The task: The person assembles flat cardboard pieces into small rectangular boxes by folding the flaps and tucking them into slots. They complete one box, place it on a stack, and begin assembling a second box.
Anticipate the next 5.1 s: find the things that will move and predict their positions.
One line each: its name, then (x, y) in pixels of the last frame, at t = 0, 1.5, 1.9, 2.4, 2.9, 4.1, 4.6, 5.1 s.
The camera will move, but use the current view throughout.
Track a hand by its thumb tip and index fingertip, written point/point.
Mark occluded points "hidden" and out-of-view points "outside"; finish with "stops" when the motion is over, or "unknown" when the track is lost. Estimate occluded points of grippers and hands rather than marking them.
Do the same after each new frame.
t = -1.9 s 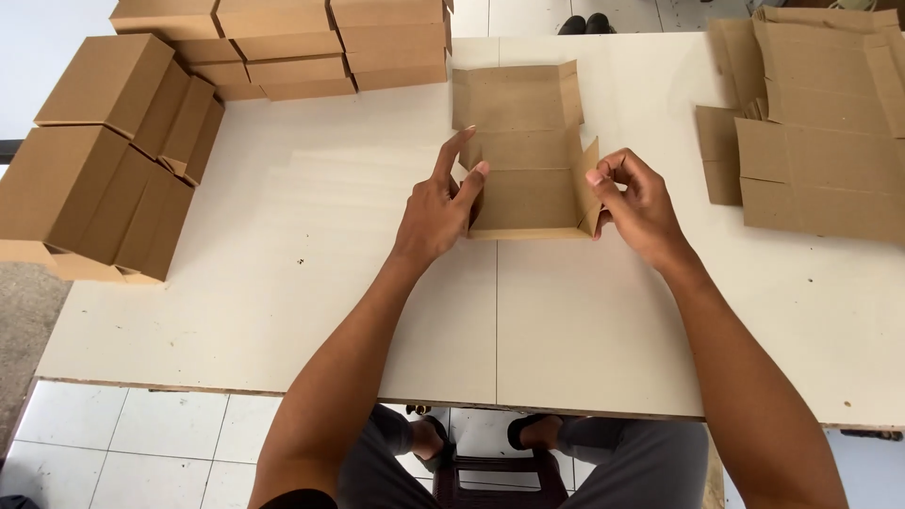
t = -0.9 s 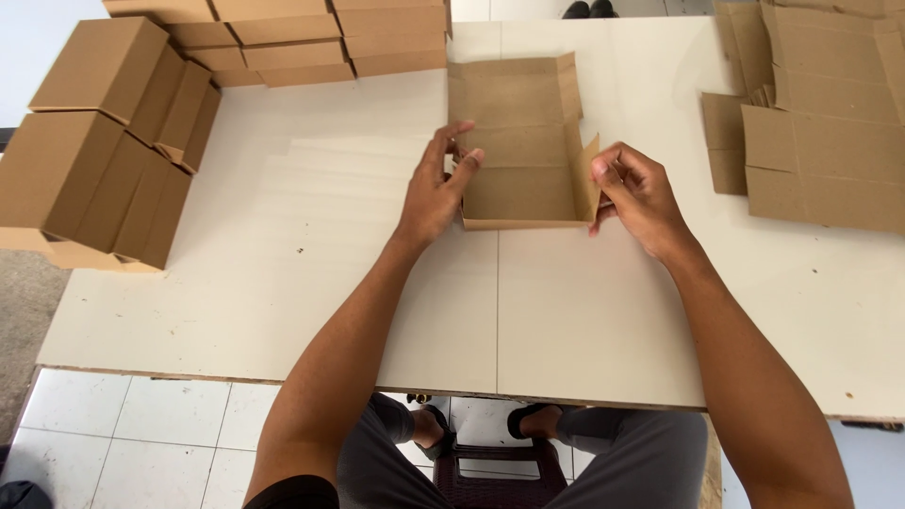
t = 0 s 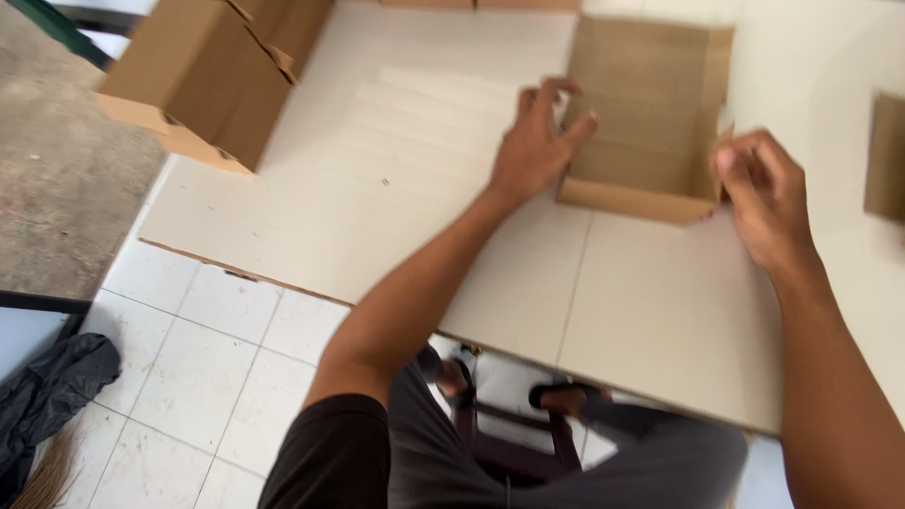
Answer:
brown cardboard box: (643, 139) (652, 134) (655, 145) (657, 150) (667, 145) (666, 123) stops
left hand: (591, 118)/(576, 94) (599, 116)/(583, 67) (614, 116)/(596, 119) (616, 108)/(625, 102) (581, 87)/(624, 77) (588, 88)/(602, 71) (573, 111)/(605, 68) (594, 102)/(601, 54)
right hand: (721, 152)/(723, 173) (727, 155)/(725, 170) (732, 147)/(753, 112) (728, 148)/(759, 95) (754, 155)/(747, 118) (736, 146)/(731, 118) (733, 151)/(730, 121) (710, 154)/(718, 126)

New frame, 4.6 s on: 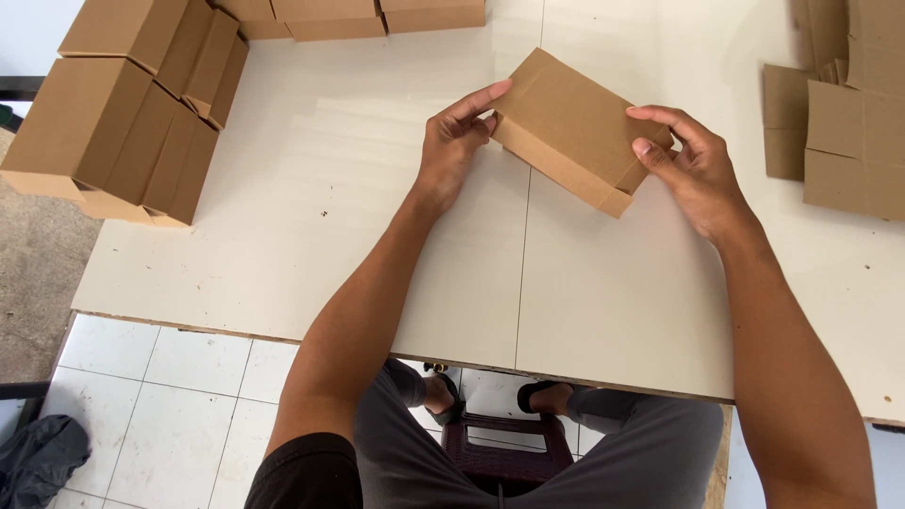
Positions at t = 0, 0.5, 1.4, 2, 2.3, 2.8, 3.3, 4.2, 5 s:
brown cardboard box: (577, 130) (573, 129) (569, 124) (571, 122) (567, 121) (566, 117) (565, 112) (581, 146) (579, 153)
left hand: (490, 127)/(509, 85) (504, 118)/(502, 73) (577, 192)/(547, 83) (573, 193)/(554, 101) (564, 193)/(556, 99) (573, 193)/(558, 97) (576, 187)/(546, 99) (522, 175)/(524, 146) (518, 194)/(536, 142)
right hand: (634, 145)/(627, 119) (614, 152)/(617, 125) (617, 176)/(600, 118) (613, 167)/(601, 121) (597, 171)/(599, 120) (598, 166)/(603, 117) (600, 160)/(620, 92) (639, 194)/(628, 128) (632, 202)/(620, 140)

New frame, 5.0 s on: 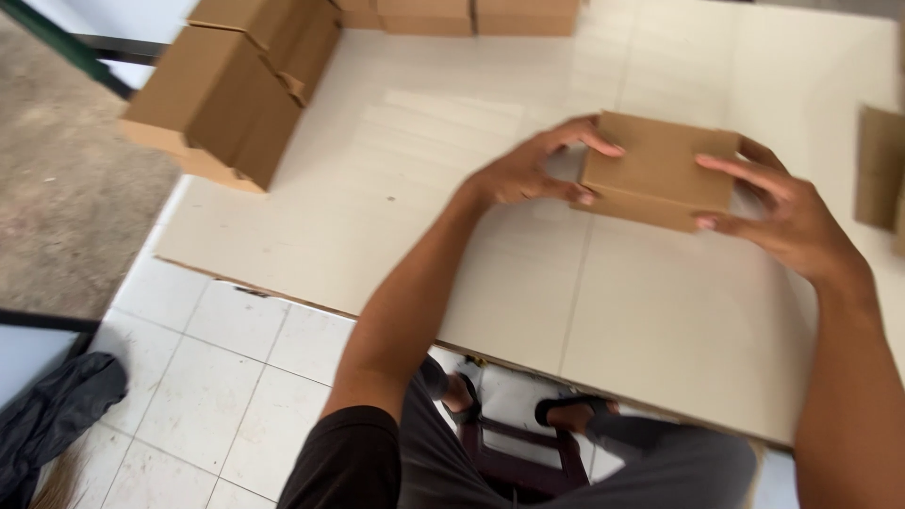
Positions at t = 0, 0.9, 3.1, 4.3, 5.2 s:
brown cardboard box: (658, 170) (661, 163) outside hidden hidden
left hand: (589, 202)/(616, 154) (605, 189)/(635, 170) (534, 86)/(518, 103) (540, 69)/(542, 85) (549, 92)/(550, 96)
right hand: (705, 226)/(701, 162) (697, 217)/(697, 162) outside outside outside

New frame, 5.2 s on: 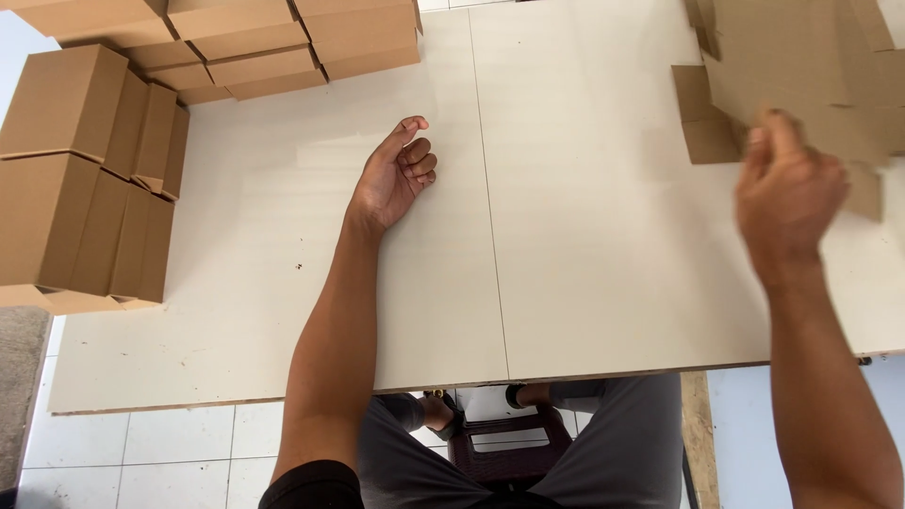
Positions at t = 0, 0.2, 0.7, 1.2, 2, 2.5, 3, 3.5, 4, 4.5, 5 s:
flat brown cardboard box blank: (806, 82) (646, 169) (530, 232) (534, 230) (507, 257) (507, 259) (510, 256) (518, 214) (457, 211) stops
left hand: (416, 128)/(418, 131) (413, 130)/(419, 129) (437, 148)/(444, 144) (465, 164)/(470, 161) (470, 171)/(453, 121) (485, 179)/(490, 147) (420, 169)/(417, 145) (476, 224)/(500, 207) (501, 235)/(494, 171) (489, 237)/(489, 172) (490, 237)/(488, 172)
right hand: (761, 129)/(765, 117) (606, 233)/(595, 215) (529, 242)/(527, 225) (532, 153)/(529, 121) (511, 166)/(511, 144) (494, 183)/(489, 149) (528, 166)/(535, 144) (621, 130)/(610, 100) (585, 152)/(588, 158) (576, 153)/(562, 133) (590, 165)/(581, 147)

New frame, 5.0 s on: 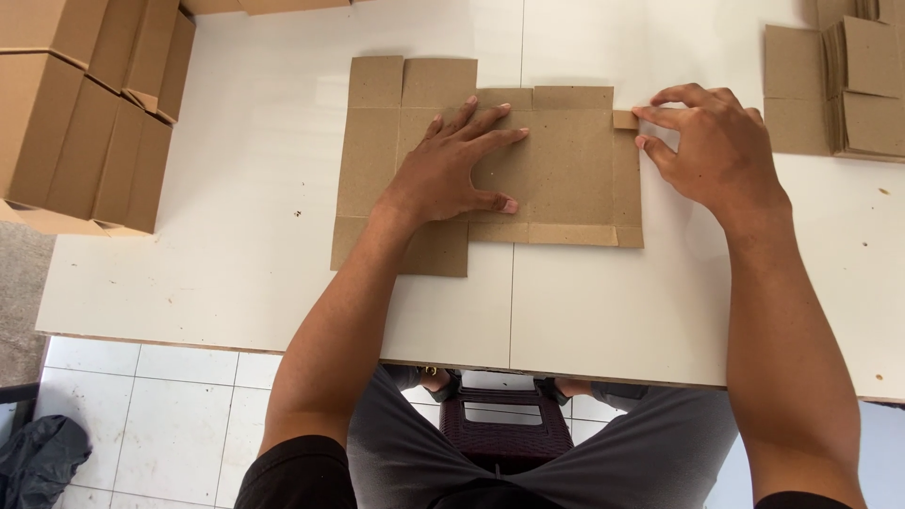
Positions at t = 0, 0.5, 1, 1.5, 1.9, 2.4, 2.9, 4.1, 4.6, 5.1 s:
left hand: (514, 211)/(523, 133) (513, 204)/(523, 136) (512, 204)/(524, 137) (511, 205)/(523, 137) (509, 234)/(528, 138) (512, 234)/(529, 140) (514, 231)/(530, 138) (521, 161)/(508, 100) (518, 161)/(507, 102) (521, 164)/(513, 90)
right hand: (644, 139)/(637, 116) (630, 251)/(616, 196) (619, 218)/(656, 181) (610, 195)/(610, 190) (567, 249)/(588, 215) (525, 218)/(567, 185) (612, 210)/(647, 179) (557, 151)/(547, 123) (592, 153)/(593, 134) (611, 144)/(662, 167)

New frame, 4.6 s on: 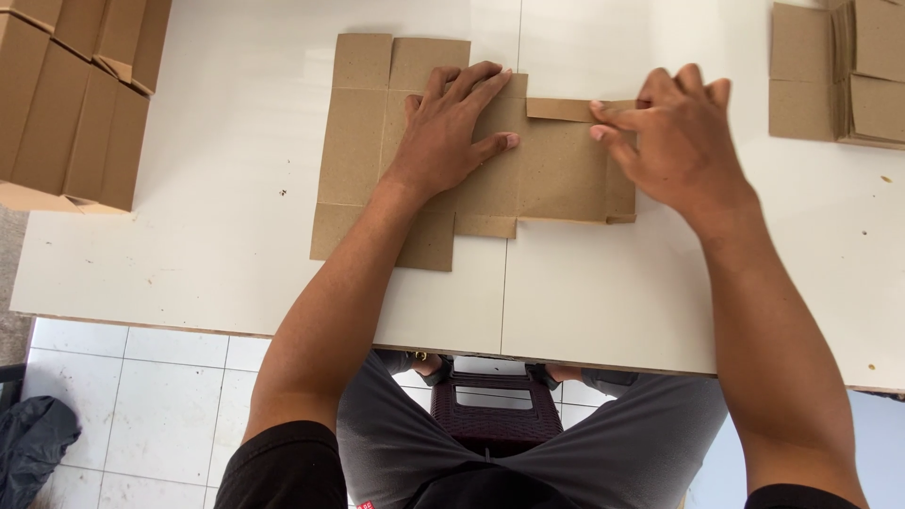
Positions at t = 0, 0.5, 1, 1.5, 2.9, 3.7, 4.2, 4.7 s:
flat brown cardboard box blank: (468, 156) (469, 154) (469, 155) (471, 152) (512, 128) (530, 121) (551, 108) (564, 103)
left hand: (516, 139)/(505, 75) (518, 143)/(512, 62) (513, 142)/(517, 99) (468, 101)/(446, 109) (468, 159)/(489, 113) (519, 146)/(506, 101) (466, 105)/(447, 57) (478, 107)/(531, 75)
right hand: (593, 131)/(594, 112) (613, 122)/(665, 147) (569, 148)/(588, 86) (570, 151)/(598, 91) (627, 113)/(643, 60) (605, 129)/(628, 125) (622, 184)/(649, 107) (636, 175)/(645, 98)

